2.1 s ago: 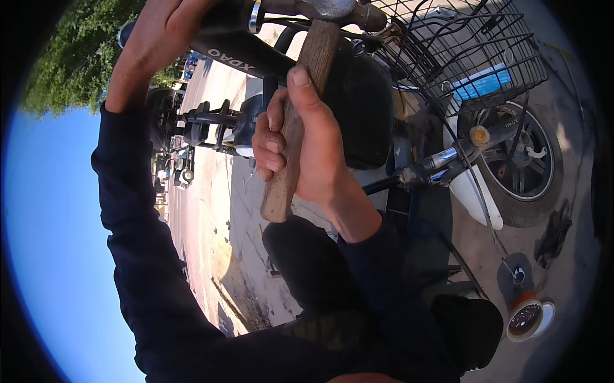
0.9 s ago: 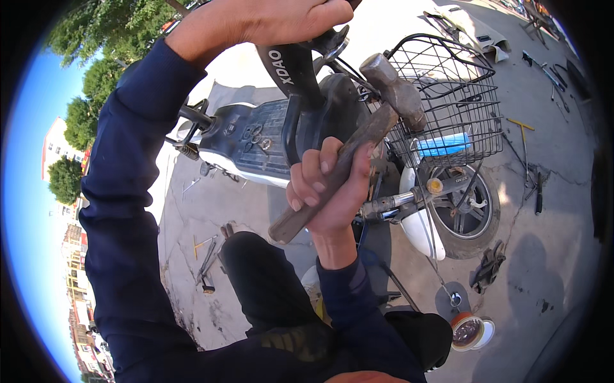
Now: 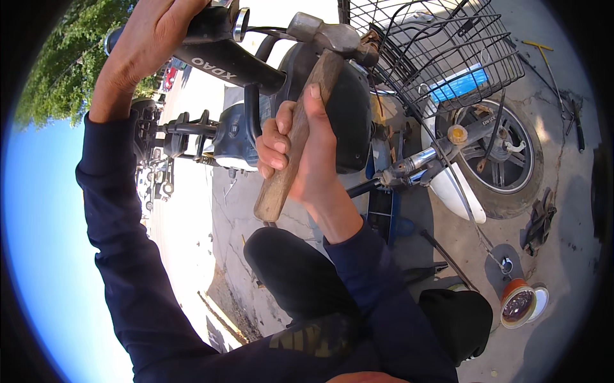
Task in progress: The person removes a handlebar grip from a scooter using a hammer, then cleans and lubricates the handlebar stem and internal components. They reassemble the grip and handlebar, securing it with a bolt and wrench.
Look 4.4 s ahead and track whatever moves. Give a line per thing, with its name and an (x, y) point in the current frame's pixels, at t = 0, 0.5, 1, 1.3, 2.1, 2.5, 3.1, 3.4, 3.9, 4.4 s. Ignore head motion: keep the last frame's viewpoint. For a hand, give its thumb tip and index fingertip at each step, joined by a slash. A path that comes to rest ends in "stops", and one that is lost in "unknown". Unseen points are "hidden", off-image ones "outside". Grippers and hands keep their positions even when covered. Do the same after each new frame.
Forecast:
ball-peen hammer with wooden handle: (312, 96) (308, 108) (396, 130) (382, 149) (455, 164) (384, 212) (438, 252) stops
dirty grey work glove: (538, 224) (538, 224) (538, 224) (538, 224) (538, 224) (538, 224) (538, 224) (538, 224) (565, 124) (179, 84)
left hand: outside outside (232, 21)/(231, 5) (240, 32)/(232, 24) (247, 25)/(233, 19) unknown
right hand: (312, 84)/(282, 131) (321, 104)/(281, 151) (404, 122)/(368, 155) (385, 152)/(358, 184) (454, 170)/(426, 198) (381, 241)/(402, 243) (493, 256)/(500, 263) (544, 227)/(553, 233) (573, 115)/(571, 113) (259, 16)/outside

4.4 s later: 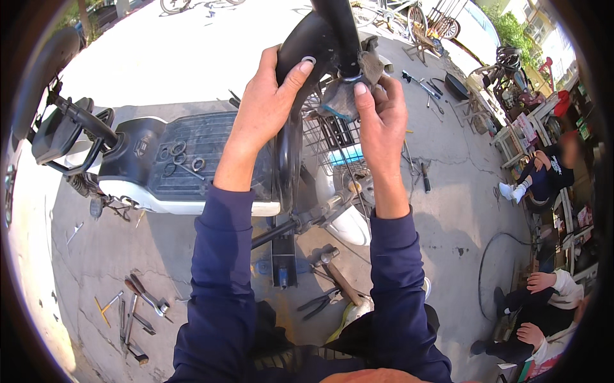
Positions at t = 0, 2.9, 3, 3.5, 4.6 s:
dirty grey work glove: (353, 84) (323, 85) (323, 66) (339, 70) (342, 79)
right hand: (363, 82)/(369, 74) (314, 64)/(330, 47) (321, 69)/(323, 61) (326, 75)/(340, 69) (336, 91)/(346, 66)

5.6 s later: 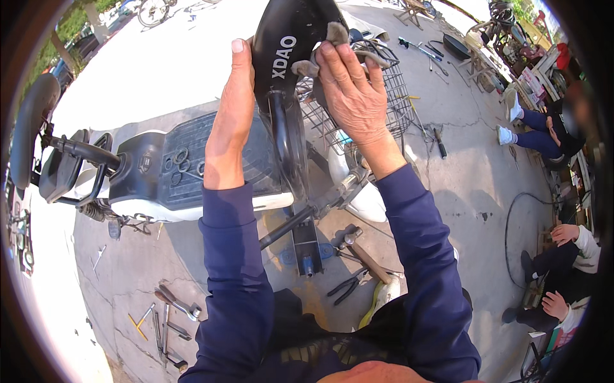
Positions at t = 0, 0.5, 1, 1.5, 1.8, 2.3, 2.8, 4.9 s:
dirty grey work glove: (333, 57) (255, 78) (226, 31) (253, 46) (237, 32) (260, 53) (278, 22) hidden
left hand: (237, 35)/(278, 30) (216, 46)/(251, 44) (193, 70)/(205, 59) (196, 61)/(222, 49) (194, 58)/(194, 38) (216, 40)/(269, 26) outside/(280, 3) unknown
right hand: (332, 75)/(319, 51) (269, 101)/(258, 84) (241, 64)/(234, 49) (254, 76)/(245, 57) (248, 66)/(252, 54) (306, 26)/outside outside (314, 7)/(308, 18)

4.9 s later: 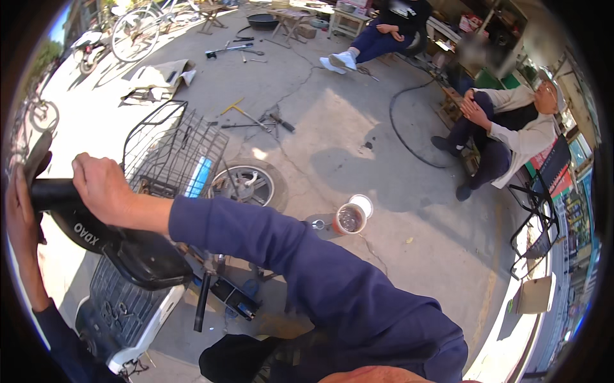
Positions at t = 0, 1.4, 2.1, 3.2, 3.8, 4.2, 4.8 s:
dirty grey work glove: hidden (30, 175) (75, 216) (92, 179) (99, 176) (100, 166) (147, 233)
right hand: (79, 166)/(84, 173) (155, 112)/(157, 102) (120, 145)/(120, 138) (94, 165)/(94, 166) (99, 154)/(100, 150) (102, 138)/(106, 134) (112, 167)/(117, 189)

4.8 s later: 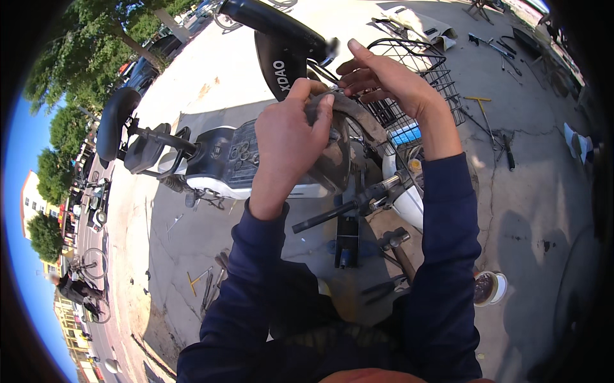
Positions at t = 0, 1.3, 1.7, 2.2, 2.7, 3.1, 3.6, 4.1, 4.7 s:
dirty grey work glove: (347, 120) (351, 72) (326, 77) (315, 80) (290, 64) (301, 42) (323, 61) (341, 64) (239, 43)
left hand: (330, 98)/(321, 94) (336, 87)/(330, 98) (296, 88)/(290, 102) (279, 86)/(269, 103) (259, 79)/(248, 101) (254, 55)/(242, 71) (285, 71)/(260, 89) (314, 107)/(285, 118) (200, 42)/(228, 41)
right hand: (353, 44)/(341, 70) (332, 30)/(340, 34) (337, 23)/(352, 24) (335, 28)/(350, 24) (312, 8)/(322, 12) outside (340, 12)/(351, 12) (363, 23)/(372, 24) (303, 11)/(322, 5)

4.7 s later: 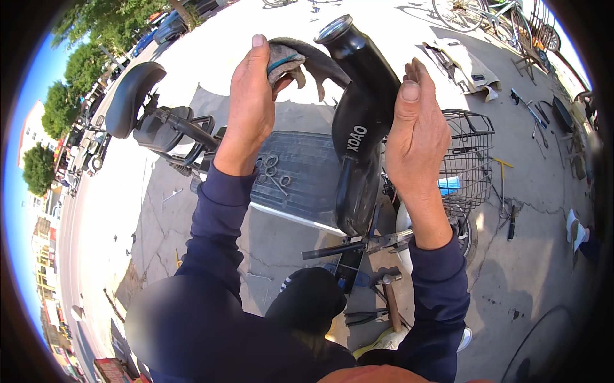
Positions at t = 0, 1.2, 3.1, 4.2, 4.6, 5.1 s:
dirty grey work glove: (299, 63) (408, 66) (376, 88) (357, 174) (368, 220) (349, 217)
left hand: (251, 47)/(285, 54) (368, 83)/(416, 46) (352, 139)/(390, 133) (360, 195)/(371, 180) (347, 224)/(360, 217) (342, 203)/(340, 192)
right hand: (411, 86)/(416, 62) (432, 95)/(432, 85) (406, 79)/(395, 80) (368, 25)/(380, 60) (370, 31)/(388, 70) (372, 30)/(386, 72)

